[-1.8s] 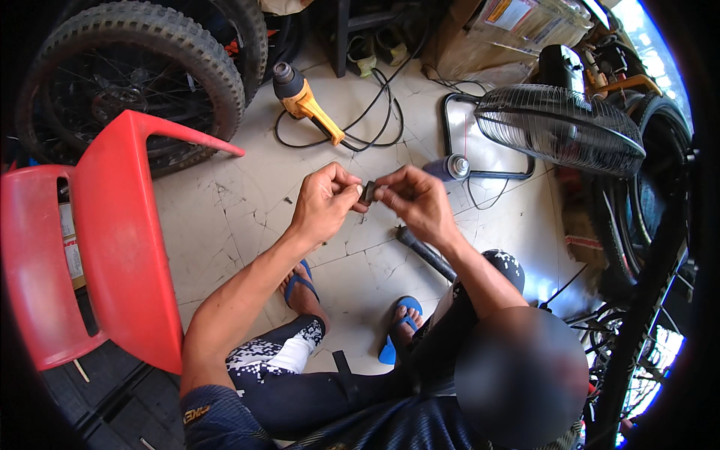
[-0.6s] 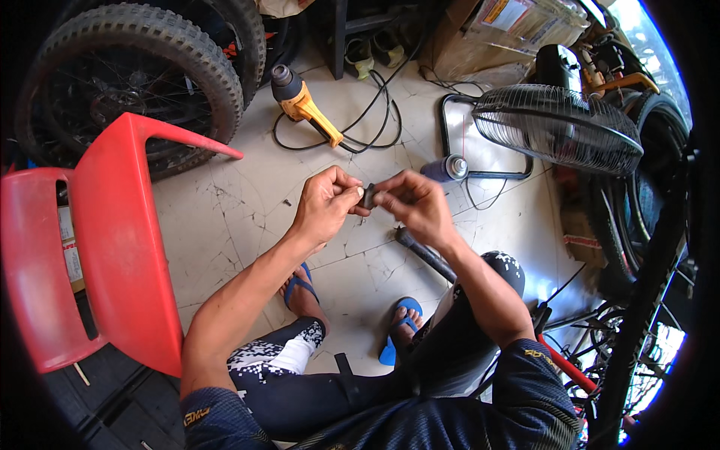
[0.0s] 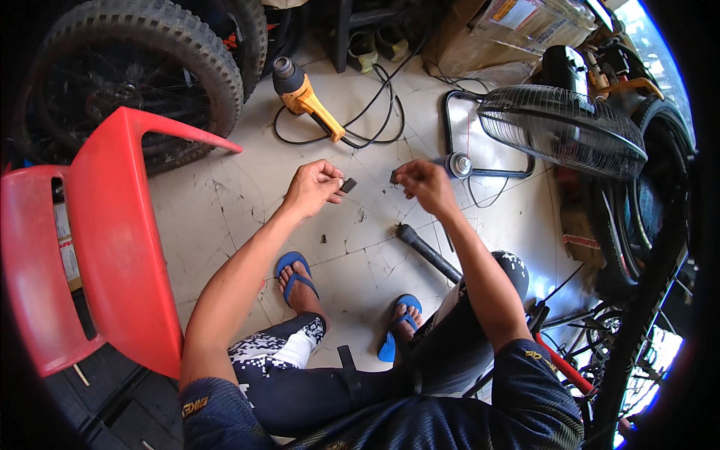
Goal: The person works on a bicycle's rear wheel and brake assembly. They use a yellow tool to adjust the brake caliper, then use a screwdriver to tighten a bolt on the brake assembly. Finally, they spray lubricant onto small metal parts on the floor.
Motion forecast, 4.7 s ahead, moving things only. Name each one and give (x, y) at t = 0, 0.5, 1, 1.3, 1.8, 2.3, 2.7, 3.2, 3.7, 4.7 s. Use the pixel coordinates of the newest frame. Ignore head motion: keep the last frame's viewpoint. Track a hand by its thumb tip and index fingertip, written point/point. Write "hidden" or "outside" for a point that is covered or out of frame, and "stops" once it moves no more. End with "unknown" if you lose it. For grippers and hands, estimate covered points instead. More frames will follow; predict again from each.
blue spray can with red straw: (452, 165) (452, 165) (452, 165) (446, 170) (413, 241) (390, 238) (388, 232) stops
small dark brake pad: (349, 186) (330, 207) (328, 206) (328, 206) (335, 199) (328, 199) stops
small dark brake pad: (394, 178) (344, 196) stops
left hand: (341, 179)/(340, 178) (325, 203)/(327, 201) (312, 191)/(302, 188) (322, 218)/(315, 207) (330, 203)/(325, 194) (281, 194)/(274, 188) (274, 200)/(266, 195) stops
right hand: (398, 180)/(397, 177) (360, 194)/(366, 181) (441, 176)/(483, 171) (446, 154)/(475, 145) (389, 233)/(398, 192) (368, 229)/(368, 197) (368, 223)/(367, 193) stops

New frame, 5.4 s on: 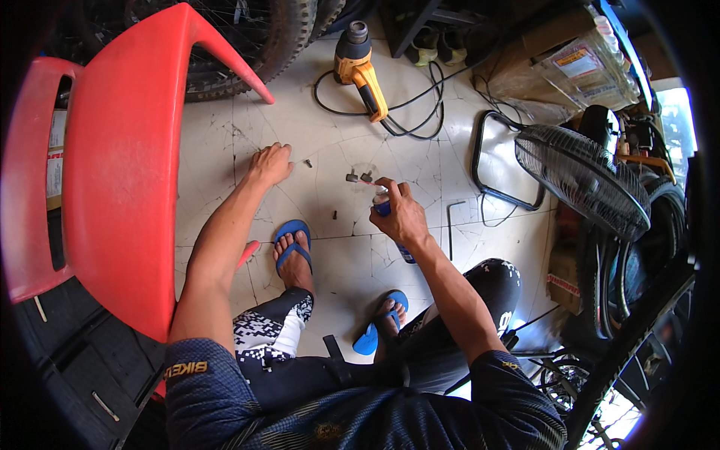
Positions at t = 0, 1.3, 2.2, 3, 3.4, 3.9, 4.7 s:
blue spray can with red straw: (394, 225) (394, 215) (386, 213) (391, 222) (396, 222) (398, 223) (378, 225)
left hand: (291, 164)/(284, 156) (290, 167)/(284, 158) (294, 165)/(289, 156) (294, 163)/(288, 154) (295, 162)/(289, 153) (293, 158)/(290, 157) (334, 169)/(334, 167)
right hand: (376, 212)/(380, 180) (374, 199)/(381, 166) (366, 198)/(370, 165) (373, 206)/(380, 175) (380, 204)/(389, 175) (382, 204)/(392, 174) (357, 210)/(366, 175)

